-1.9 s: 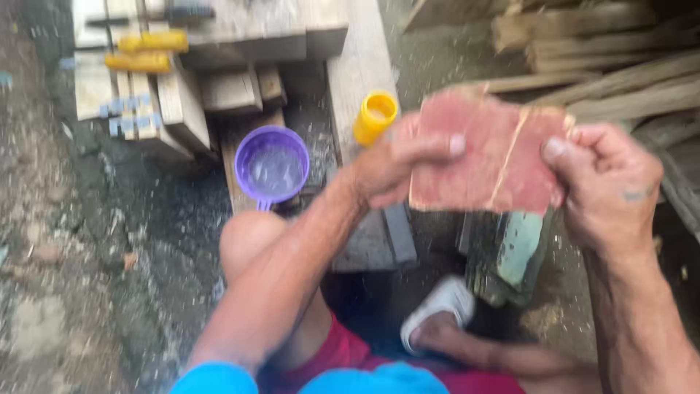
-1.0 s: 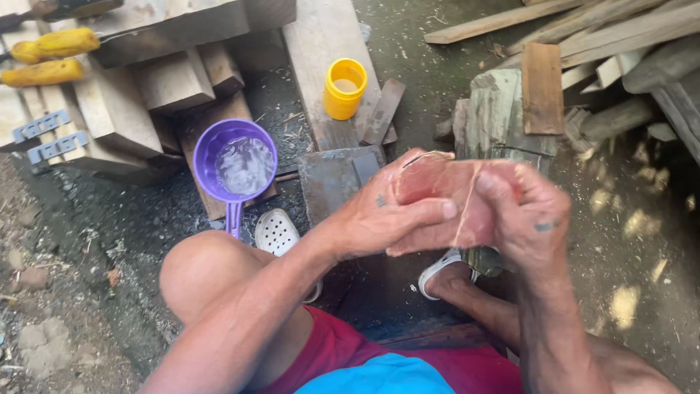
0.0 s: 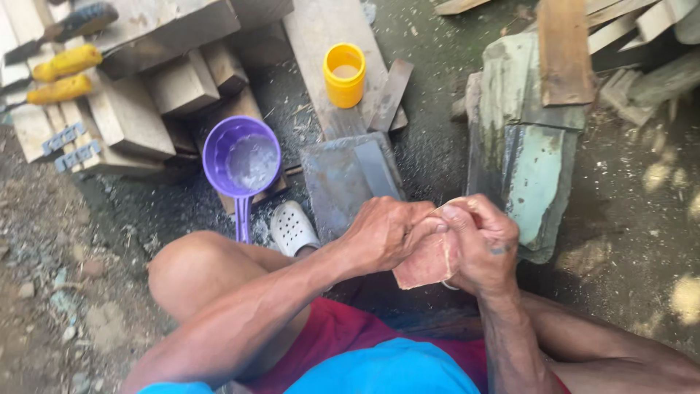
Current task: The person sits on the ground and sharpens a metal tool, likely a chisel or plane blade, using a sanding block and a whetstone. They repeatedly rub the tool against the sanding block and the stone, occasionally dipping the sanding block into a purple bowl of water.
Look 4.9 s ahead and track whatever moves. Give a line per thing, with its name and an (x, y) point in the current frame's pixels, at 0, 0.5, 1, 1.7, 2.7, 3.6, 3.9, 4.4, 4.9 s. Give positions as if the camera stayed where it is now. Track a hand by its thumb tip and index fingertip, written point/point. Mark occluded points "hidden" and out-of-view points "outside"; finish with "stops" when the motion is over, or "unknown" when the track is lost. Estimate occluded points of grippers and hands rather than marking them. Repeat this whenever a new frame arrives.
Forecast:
large red sandpaper sheet: (429, 257) (436, 271) (427, 223) (427, 245) (410, 194) (417, 254) (422, 253) (419, 240) (386, 252)
left hand: (443, 226)/(429, 228) (446, 243)/(441, 232) (399, 231)/(416, 189) (439, 202)/(436, 201) (412, 215)/(410, 192) (430, 219)/(425, 221) (430, 232)/(420, 217) (420, 232)/(418, 216) (383, 228)/(378, 218)
right hand: (449, 211)/(444, 212) (456, 218)/(453, 221) (468, 185)/(463, 188) (445, 179)/(444, 188) (441, 162)/(434, 169) (428, 200)/(426, 210) (441, 180)/(440, 185) (456, 170)/(464, 182) (498, 96)/(499, 110)

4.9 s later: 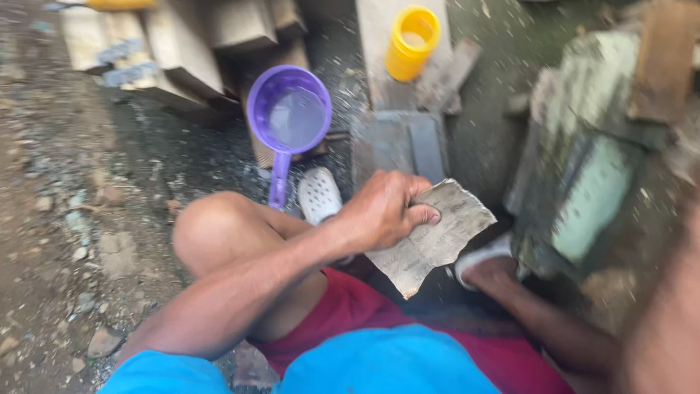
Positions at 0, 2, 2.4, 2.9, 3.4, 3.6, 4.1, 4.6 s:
small sandpaper scrap: hidden (576, 251) (501, 223) (466, 207) (556, 249) (600, 269) (407, 161) (437, 180)
claw hammer with wooden handle: hidden outside (363, 168) (356, 213) (376, 193) stops
gray rectangular whetstone: (428, 151) (428, 151) (428, 151) (448, 180) (529, 193) (561, 198) (570, 197) (570, 197)
left hand: (437, 210)/(432, 200) (347, 33)/(349, 25) (371, 178)/(380, 166) (368, 216)/(374, 197) (351, 116)/(348, 118) (312, 99)/(318, 105) (379, 125)/(383, 128) (398, 199)/(398, 183)
right hand: (598, 107)/(591, 123) (591, 246)/(587, 236) (511, 222)/(505, 202) (443, 204)/(473, 202) unknown

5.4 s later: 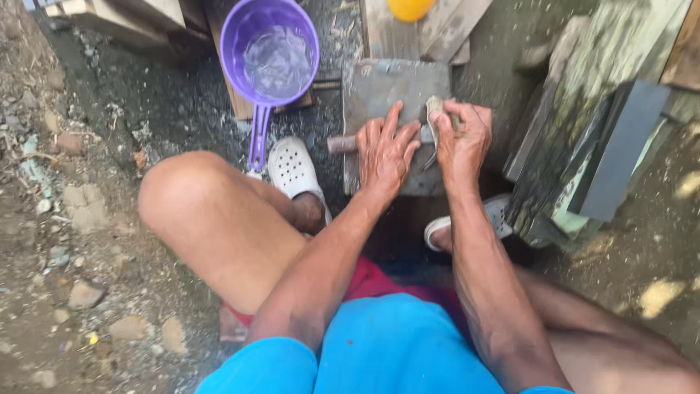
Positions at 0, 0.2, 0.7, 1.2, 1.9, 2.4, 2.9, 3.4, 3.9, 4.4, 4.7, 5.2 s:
small sandpaper scrap: (436, 118) (443, 137) (427, 133) (452, 109) (443, 133) (442, 122) (438, 121) (438, 135) (436, 151) (431, 159) (427, 163) (448, 133)
claw hammer with wooden handle: (392, 138) (397, 141) (385, 136) (396, 138) (393, 136) (394, 122) (394, 125) (393, 137) (387, 138) (381, 130) (372, 127) (394, 125)
left hand: (415, 150)/(414, 130) (423, 148)/(423, 128) (416, 140)/(414, 116) (422, 142)/(419, 118) (330, 52)/(332, 53) (408, 144)/(410, 120) (412, 140)/(416, 124) (414, 144)/(417, 126) (400, 142)/(406, 124) (406, 138)/(409, 122) (397, 129)/(400, 113) (412, 139)/(416, 121)
right hand: (441, 130)/(447, 123) (444, 126)/(452, 119) (433, 119)/(444, 107) (469, 100)/(482, 91) (443, 137)/(450, 118) (435, 123)/(456, 122) (435, 121)/(455, 125) (441, 120)/(455, 129) (430, 111)/(438, 120) (441, 120)/(448, 132) (439, 116)/(444, 125) (454, 123)/(453, 133)

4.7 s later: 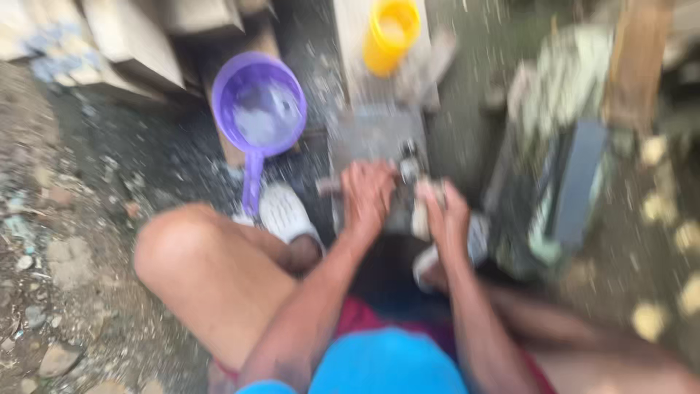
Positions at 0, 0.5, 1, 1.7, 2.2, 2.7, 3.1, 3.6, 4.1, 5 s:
small sandpaper scrap: (422, 211) (440, 185) (438, 186) (424, 196) (424, 167) (432, 179) (472, 200) (442, 184) (435, 192) (434, 173)
claw hammer with wooden handle: (374, 178) (393, 177) (386, 175) (375, 179) (387, 177) (393, 165) (404, 168) (389, 187) (388, 179) (387, 177)
left hand: (396, 181)/(399, 167) (409, 189)/(412, 175) (404, 186)/(407, 167) (400, 186)/(401, 168) (409, 188)/(412, 172) (409, 180)/(409, 153) (417, 169)/(416, 156) (412, 186)/(407, 172) (393, 183)/(410, 163) (406, 185)/(410, 170)
right hand: (432, 171)/(436, 179) (444, 177)/(444, 186) (438, 172)/(437, 176) (432, 170)/(432, 175) (424, 163)/(445, 162) (423, 166)/(443, 172) (474, 185)/(480, 176) (444, 177)/(453, 168) (435, 174)/(440, 167) (440, 170)/(444, 170)

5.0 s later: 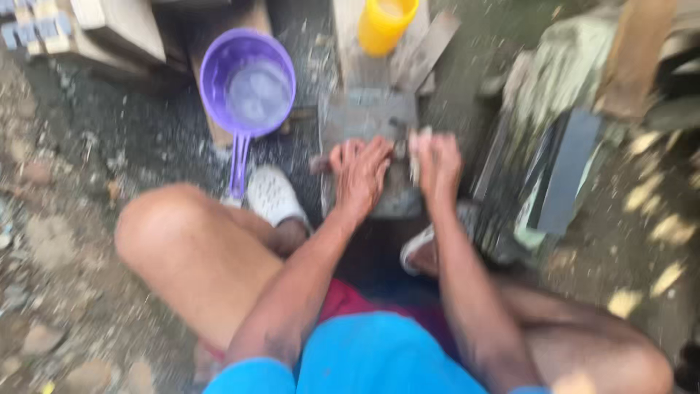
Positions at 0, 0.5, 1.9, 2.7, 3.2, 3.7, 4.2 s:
small sandpaper scrap: (418, 153) (415, 137) (422, 145) (421, 161) (425, 161) (416, 169) (462, 151)
claw hammer with wooden handle: (370, 158) (372, 147) (368, 144) (379, 162) (381, 159) (379, 154) (383, 153)
left hand: (389, 166)/(394, 151) (388, 155)/(392, 142) (387, 153)/(389, 132) (393, 172)/(399, 152) (403, 177)/(402, 157) (403, 167)/(402, 147) (404, 167)/(403, 148)
right hand: (424, 150)/(428, 150) (410, 139)/(438, 127) (417, 136)/(433, 129) (424, 155)/(431, 157) (418, 155)/(429, 159) (413, 152)/(425, 160) (462, 139)/(467, 131)

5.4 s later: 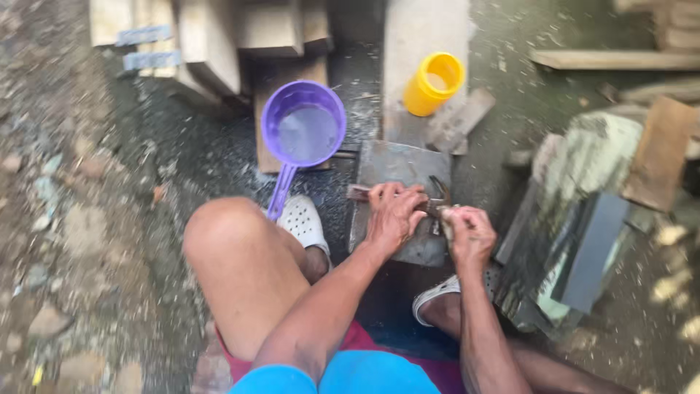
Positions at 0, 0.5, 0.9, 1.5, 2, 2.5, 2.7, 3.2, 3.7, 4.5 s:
small sandpaper scrap: (447, 222) (442, 191) (443, 219) (440, 226) (434, 216) (438, 212) (463, 213) (452, 225) (451, 217) (446, 233)
right hand: (452, 194)/(454, 195) (457, 194)/(458, 195) (449, 195)/(450, 199) (447, 196)/(456, 198) (438, 199)/(463, 192) (451, 188)/(469, 189) (464, 192)/(474, 188) (473, 210)/(477, 215) (452, 197)/(460, 198) (456, 201)/(459, 207)

